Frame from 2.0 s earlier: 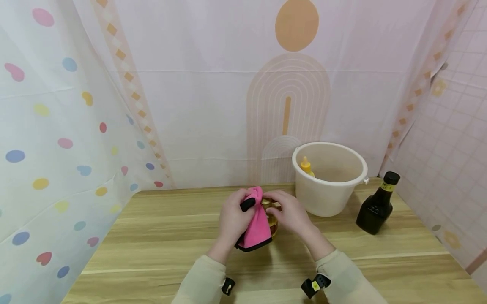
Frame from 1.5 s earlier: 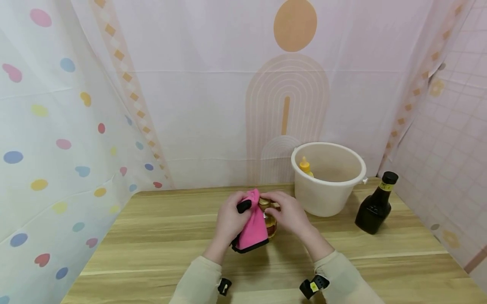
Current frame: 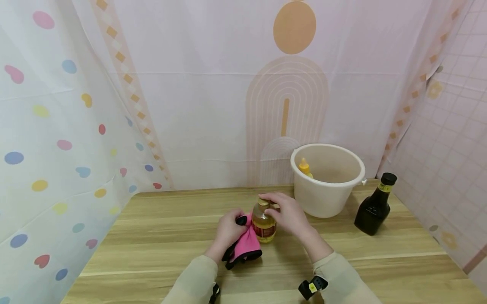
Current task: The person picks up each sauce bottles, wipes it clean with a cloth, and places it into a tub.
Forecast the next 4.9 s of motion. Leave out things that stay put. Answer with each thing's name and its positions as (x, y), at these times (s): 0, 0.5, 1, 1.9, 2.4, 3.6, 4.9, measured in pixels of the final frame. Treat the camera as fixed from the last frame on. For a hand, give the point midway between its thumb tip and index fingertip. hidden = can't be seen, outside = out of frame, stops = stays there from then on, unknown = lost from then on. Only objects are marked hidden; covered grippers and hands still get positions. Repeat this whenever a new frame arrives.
pink cloth with black trim: (246, 242) (239, 224) (249, 219) (250, 225) (248, 229) (246, 242) (236, 231)
left hand: (235, 224) (229, 204) (238, 197) (240, 203) (238, 208) (236, 222) (228, 211)

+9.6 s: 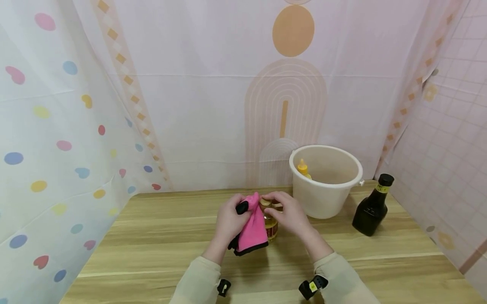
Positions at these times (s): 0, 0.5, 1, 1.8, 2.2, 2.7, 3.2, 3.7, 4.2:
pink cloth with black trim: (252, 226) (249, 229) (249, 232) (248, 242) (247, 244) (241, 239) (241, 223) (250, 223) (251, 225)
left hand: (240, 207) (237, 210) (236, 214) (236, 222) (236, 225) (231, 217) (230, 201) (240, 202) (240, 204)

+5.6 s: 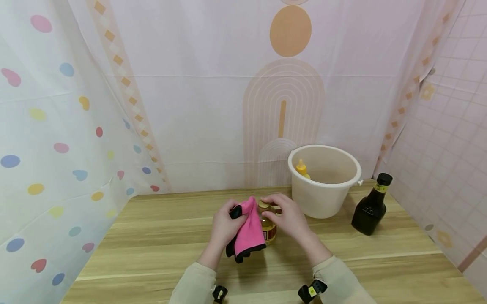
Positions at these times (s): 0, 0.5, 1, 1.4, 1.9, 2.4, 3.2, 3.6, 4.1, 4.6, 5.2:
pink cloth with black trim: (248, 231) (246, 238) (245, 246) (235, 236) (244, 221) (250, 228) (247, 233) (247, 237) (246, 247) (243, 247) (238, 225)
left hand: (234, 212) (234, 219) (234, 226) (228, 216) (233, 198) (242, 206) (237, 213) (237, 217) (237, 226) (237, 225) (229, 204)

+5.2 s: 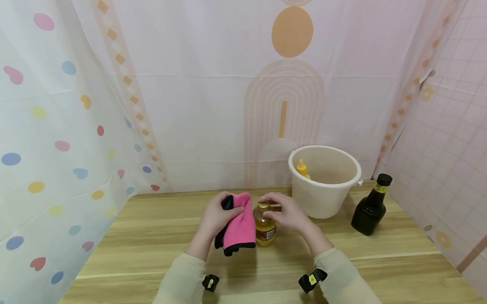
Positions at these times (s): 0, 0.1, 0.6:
pink cloth with black trim: (238, 225) (241, 224) (250, 224)
left hand: (230, 203) (233, 202) (241, 204)

